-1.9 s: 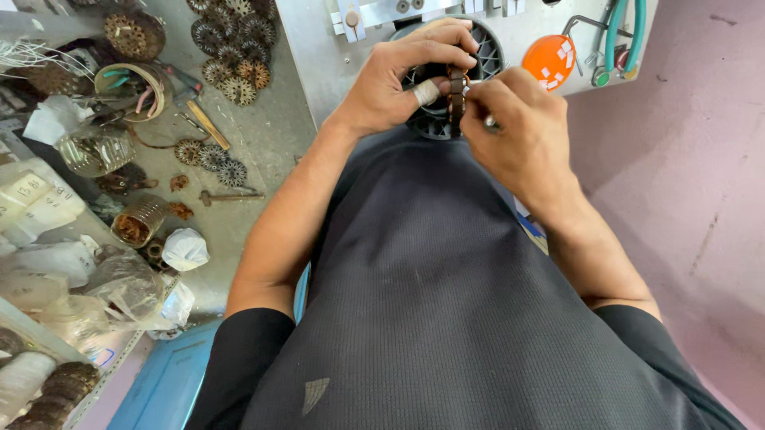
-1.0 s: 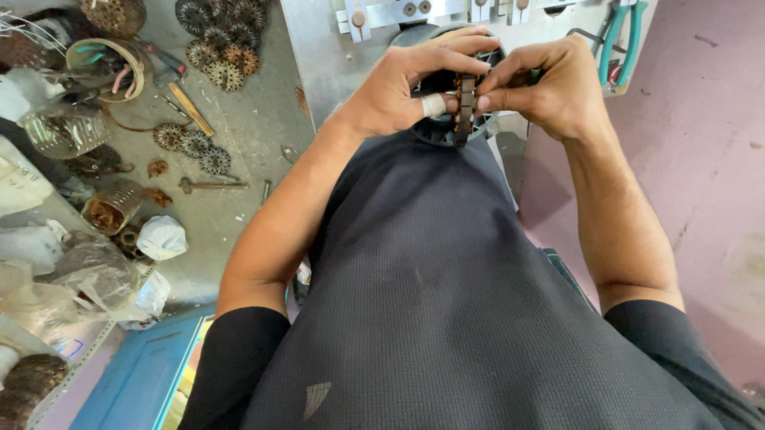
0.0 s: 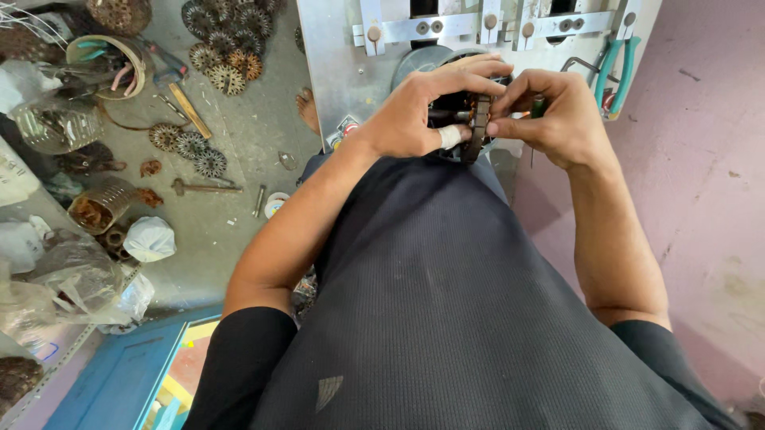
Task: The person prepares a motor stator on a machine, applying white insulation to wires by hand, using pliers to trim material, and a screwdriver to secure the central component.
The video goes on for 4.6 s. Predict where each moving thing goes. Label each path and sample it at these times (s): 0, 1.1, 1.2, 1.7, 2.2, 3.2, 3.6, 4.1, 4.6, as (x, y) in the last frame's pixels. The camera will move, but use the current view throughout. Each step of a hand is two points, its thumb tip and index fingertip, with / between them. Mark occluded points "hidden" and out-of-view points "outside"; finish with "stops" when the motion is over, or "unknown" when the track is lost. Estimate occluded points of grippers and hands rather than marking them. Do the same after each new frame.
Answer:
copper-wound motor stator with shaft: (479, 122) (485, 117) (486, 120) (496, 114) (495, 116) (505, 109) (513, 106) (515, 108) (563, 110)
green-handled screwdriver: (538, 110) (521, 115) (530, 116) (566, 122) (519, 149) (555, 85) (644, 94) (564, 96) (591, 93)
left hand: (461, 132)/(497, 90) (463, 128)/(500, 82) (460, 143)/(505, 77) (481, 155)/(519, 60) (460, 114)/(504, 81) (470, 103)/(511, 77) (472, 105)/(519, 68) (475, 97)/(512, 64) (541, 102)/(568, 71)
right hand: (491, 127)/(500, 111) (490, 122)/(497, 101) (501, 122)/(515, 88) (535, 120)/(598, 111) (503, 135)/(542, 159) (527, 93)/(562, 63) (628, 78)/(649, 67) (547, 97)/(562, 87) (579, 81)/(584, 78)

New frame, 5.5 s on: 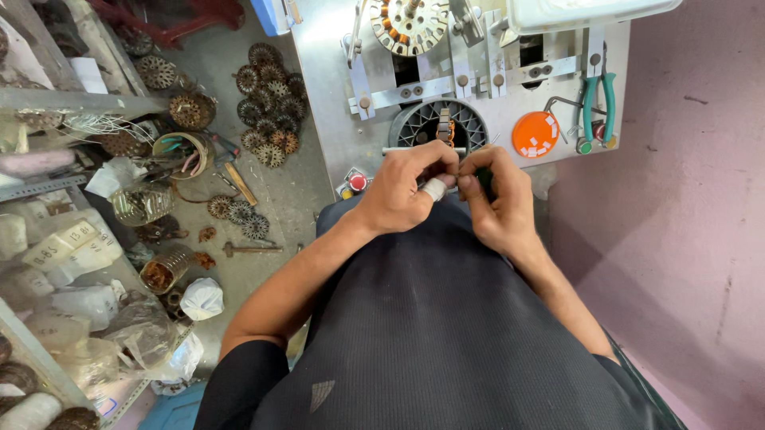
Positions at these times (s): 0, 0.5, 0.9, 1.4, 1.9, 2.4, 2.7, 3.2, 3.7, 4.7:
copper-wound motor stator with shaft: (445, 131) (445, 131) (452, 145) (452, 156) (446, 158) (439, 159) (435, 162) (433, 163) (431, 163) (425, 155)
green-handled screwdriver: (485, 182) (490, 189) (505, 178) (495, 184) (478, 175) (505, 158) (495, 157) (495, 153) (491, 161) (483, 215)
small white insulation piece: hidden (453, 178) (468, 156) (465, 157) (457, 157) (457, 163) hidden hidden hidden hidden
left hand: (445, 176)/(449, 168) (444, 181)/(444, 169) (434, 163)/(446, 120) (442, 165)/(462, 137) (437, 156)/(458, 137) (430, 167)/(454, 137) (437, 174)/(453, 138) (435, 175)/(452, 141) (428, 199)/(450, 141) (420, 165)/(444, 122)
right hand: (463, 174)/(469, 167) (458, 182)/(466, 172) (473, 161)/(481, 154) (469, 161)/(477, 159) (461, 165)/(462, 156) (465, 167)/(467, 158) (454, 166)/(462, 157) (455, 165)/(467, 156) (458, 170)/(464, 160) (484, 170)/(490, 166)

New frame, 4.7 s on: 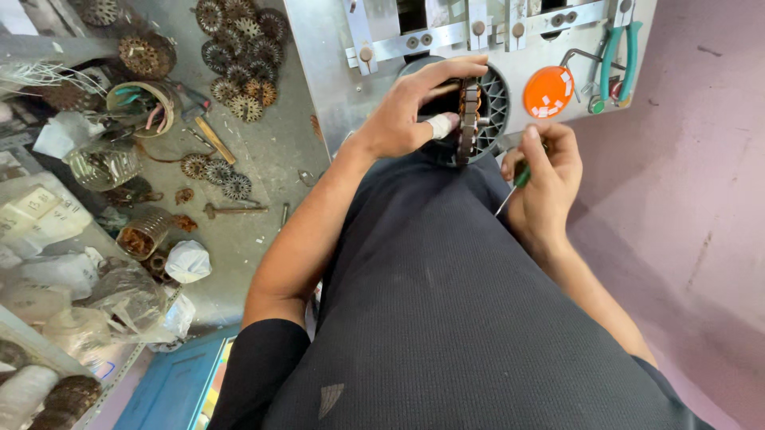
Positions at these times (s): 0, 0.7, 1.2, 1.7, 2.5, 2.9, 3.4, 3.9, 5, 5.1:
copper-wound motor stator with shaft: (469, 119) (484, 118) (482, 123) (483, 123) (488, 125) (485, 119) (487, 120) (484, 132) (479, 123) (480, 120)
green-handled screwdriver: (519, 183) (596, 253) (550, 119) (539, 111) (543, 109) (574, 126) (522, 153) (523, 143) (525, 124) (561, 115)
left hand: (449, 126)/(484, 74) (450, 125)/(492, 74) (451, 124)/(490, 77) (455, 125)/(490, 79) (462, 129)/(493, 81) (481, 164)/(496, 57) (458, 122)/(491, 73) (458, 128)/(488, 98) (455, 115)/(482, 88) (454, 115)/(483, 86)
right hand: (523, 131)/(530, 126) (583, 268)/(590, 231) (525, 120)/(572, 101) (509, 115)/(555, 85) (516, 111)/(553, 87) (553, 117)/(615, 107) (505, 142)/(539, 149) (509, 134)/(538, 146) (505, 117)/(541, 109) (542, 112)/(586, 102)

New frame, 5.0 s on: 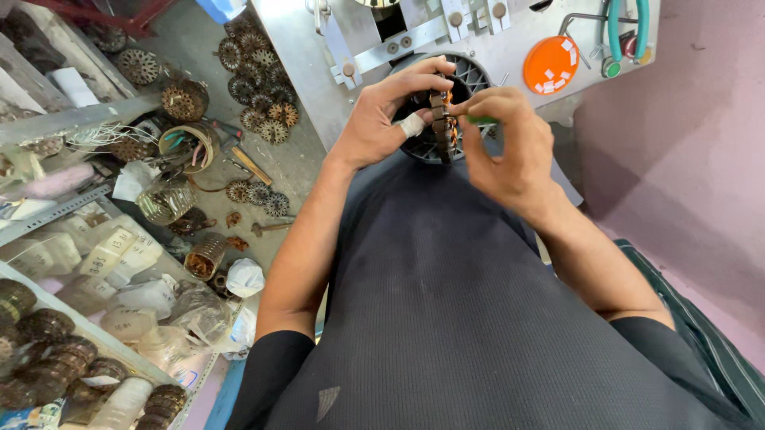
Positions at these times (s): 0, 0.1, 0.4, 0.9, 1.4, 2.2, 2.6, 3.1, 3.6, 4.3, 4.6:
copper-wound motor stator with shaft: (442, 122) (443, 120) (443, 120) (446, 126) (439, 98) (439, 98) (439, 98) (438, 120) (440, 126) (432, 134) (431, 137)
green-handled screwdriver: (480, 118) (515, 104) (591, 68) (566, 91) (530, 125) (502, 140) (498, 154) (506, 141) (501, 147) (508, 107) (502, 103)
small white insulation piece: hidden hidden hidden hidden (499, 131) (456, 140) (457, 146) (462, 117) (460, 121) (461, 127) (465, 131)
left hand: (430, 115)/(446, 86) (429, 115)/(447, 84) (417, 116)/(443, 82) (412, 113)/(435, 84) (490, 137)/(498, 119) (442, 150)/(442, 137) (440, 150)/(439, 142) (428, 131)/(454, 81) (438, 130)/(457, 96) (433, 135)/(452, 99) (435, 141)/(450, 101)
right hand: (464, 113)/(488, 102) (499, 103)/(535, 87) (585, 60)/(577, 55) (541, 82)/(545, 83) (513, 126)/(510, 123) (465, 142)/(472, 126) (463, 146)/(466, 135) (468, 121)/(474, 111) (466, 124)/(469, 120) (470, 128)/(467, 113) (472, 129)/(473, 116)

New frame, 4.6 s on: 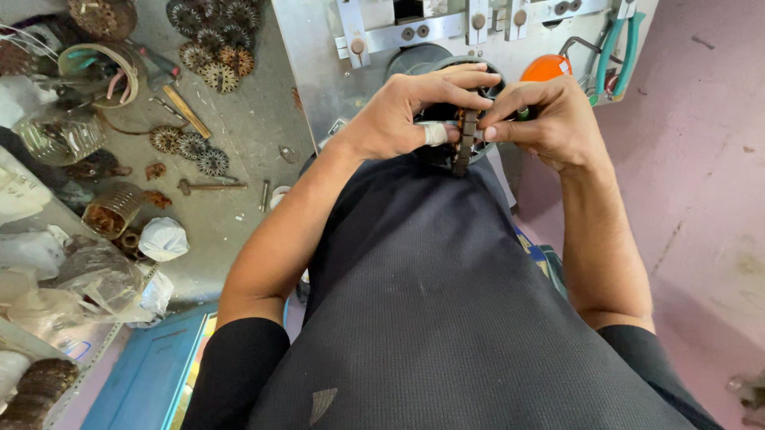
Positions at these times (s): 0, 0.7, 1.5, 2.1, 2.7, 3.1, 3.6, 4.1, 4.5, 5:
green-handled screwdriver: (524, 115) (520, 114) (517, 120) (519, 121) (520, 127) (525, 128) (566, 138) (511, 168) (531, 135) (541, 138)
left hand: (454, 139)/(484, 102) (447, 151)/(483, 103) (451, 153)/(486, 104) (453, 146)/(487, 106) (457, 131)/(482, 97) (469, 154)/(500, 83) (478, 173)/(512, 84) (459, 135)/(498, 95) (461, 136)/(495, 106) (460, 133)/(500, 98)
right hand: (487, 134)/(491, 121) (483, 134)/(491, 123) (483, 138)/(490, 125) (476, 137)/(486, 123) (482, 133)/(487, 118) (490, 137)/(502, 108) (538, 140)/(598, 120) (498, 156)/(535, 183) (516, 134)/(545, 134) (521, 132)/(562, 126)

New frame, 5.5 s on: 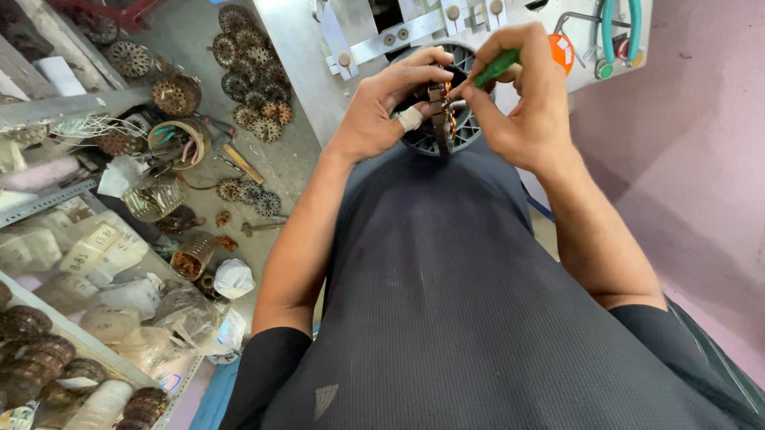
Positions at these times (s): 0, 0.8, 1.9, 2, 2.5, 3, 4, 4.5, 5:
copper-wound motor stator with shaft: (441, 113) (437, 108) (428, 80) (428, 80) (428, 80) (428, 80) (428, 80) (438, 115) (438, 117)
green-handled screwdriver: (488, 73) (577, 81) hidden hidden (539, 134) (515, 135) (484, 151) (483, 142) (475, 142)
small white insulation piece: hidden hidden hidden hidden (534, 95) (462, 121) (438, 121) (445, 113) hidden
left hand: (424, 112)/(445, 79) (411, 103)/(440, 69) (524, 134)/(534, 122) (521, 137)/(530, 125) (515, 126)/(545, 96) (450, 130)/(447, 123) (427, 125)/(427, 112) (417, 123)/(436, 79) (415, 120)/(434, 86)
right hand: (472, 88)/(495, 62) (565, 75)/(567, 68) (543, 62)/(550, 58) (546, 56)/(551, 54) (541, 95)/(538, 97) (472, 124)/(477, 116) (446, 122)/(453, 113) (450, 116)/(456, 110) (446, 120)/(447, 116)

